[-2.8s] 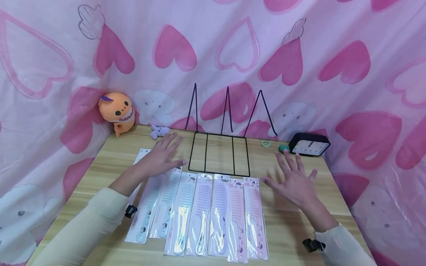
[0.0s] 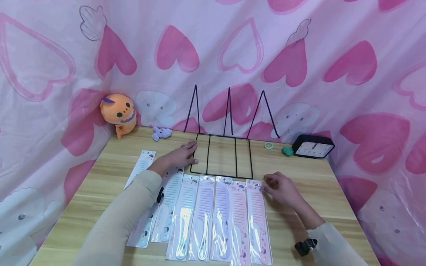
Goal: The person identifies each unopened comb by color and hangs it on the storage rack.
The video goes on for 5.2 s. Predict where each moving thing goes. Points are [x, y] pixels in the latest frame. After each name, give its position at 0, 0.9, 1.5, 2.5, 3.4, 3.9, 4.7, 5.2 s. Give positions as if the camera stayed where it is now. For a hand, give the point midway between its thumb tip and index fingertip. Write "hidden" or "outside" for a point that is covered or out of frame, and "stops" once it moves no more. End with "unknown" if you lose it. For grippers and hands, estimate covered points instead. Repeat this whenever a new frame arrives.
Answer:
pink comb in clear packaging: [258, 221] [258, 221] [263, 210] [269, 173] [268, 166] [268, 165] [265, 159] [260, 149]
right hand: [265, 182] [264, 185] [273, 173] [287, 148] [287, 141] [287, 139] [284, 132] [280, 123]

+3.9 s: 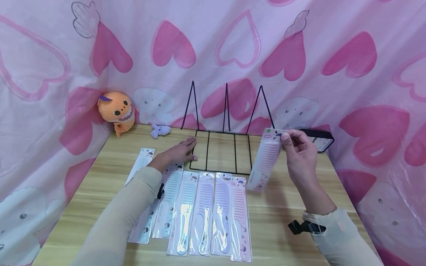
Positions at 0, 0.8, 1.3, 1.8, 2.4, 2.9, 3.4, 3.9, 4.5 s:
pink comb in clear packaging: [266, 160] [263, 154] [259, 144] [256, 131] [254, 125] [253, 122] stops
right hand: [285, 134] [282, 127] [278, 118] [275, 107] [273, 101] [272, 97] [273, 97] [275, 118] [258, 165]

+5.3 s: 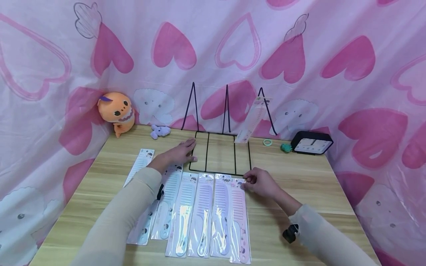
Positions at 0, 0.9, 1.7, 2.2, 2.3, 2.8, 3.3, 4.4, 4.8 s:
pink comb in clear packaging: [239, 219] [239, 220] [240, 219] [244, 215] [244, 213] [247, 200] [249, 182] [264, 165] [264, 164]
right hand: [244, 184] [245, 183] [246, 182] [250, 179] [251, 177] [256, 165] [262, 156] [287, 140] [286, 138]

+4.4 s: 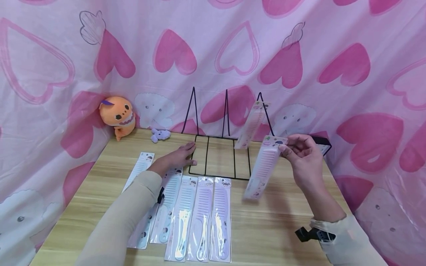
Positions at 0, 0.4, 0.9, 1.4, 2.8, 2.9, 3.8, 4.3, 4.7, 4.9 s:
pink comb in clear packaging: [263, 168] [263, 167] [258, 157] [255, 143] [251, 136] stops
right hand: [285, 143] [284, 142] [280, 131] [275, 118] [271, 113] [272, 113] [274, 124] [258, 152] [244, 173] [239, 180]

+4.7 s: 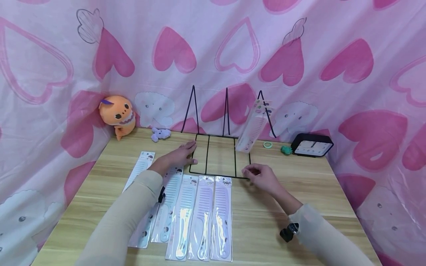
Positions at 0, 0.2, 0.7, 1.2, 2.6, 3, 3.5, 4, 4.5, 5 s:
purple comb in clear packaging: [222, 217] [222, 217] [222, 217] [221, 217] [222, 217] [222, 215] [226, 201] [229, 177] [226, 166] [225, 158]
right hand: [244, 172] [240, 179] [233, 184] [232, 183] [231, 180] [231, 180] [235, 168] [240, 152] [238, 140] [237, 134]

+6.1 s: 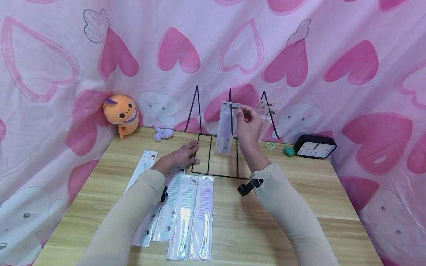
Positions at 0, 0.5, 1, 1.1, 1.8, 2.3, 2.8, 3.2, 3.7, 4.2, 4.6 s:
purple comb in clear packaging: [203, 216] [203, 216] [203, 216] [203, 216] [203, 216] [203, 216] [202, 217] [202, 217] [204, 213] [208, 201] [213, 185]
right hand: [239, 108] [238, 112] [234, 141] [233, 146] [215, 179] [212, 181] [213, 181] [213, 179] [216, 173] [219, 164] [229, 155]

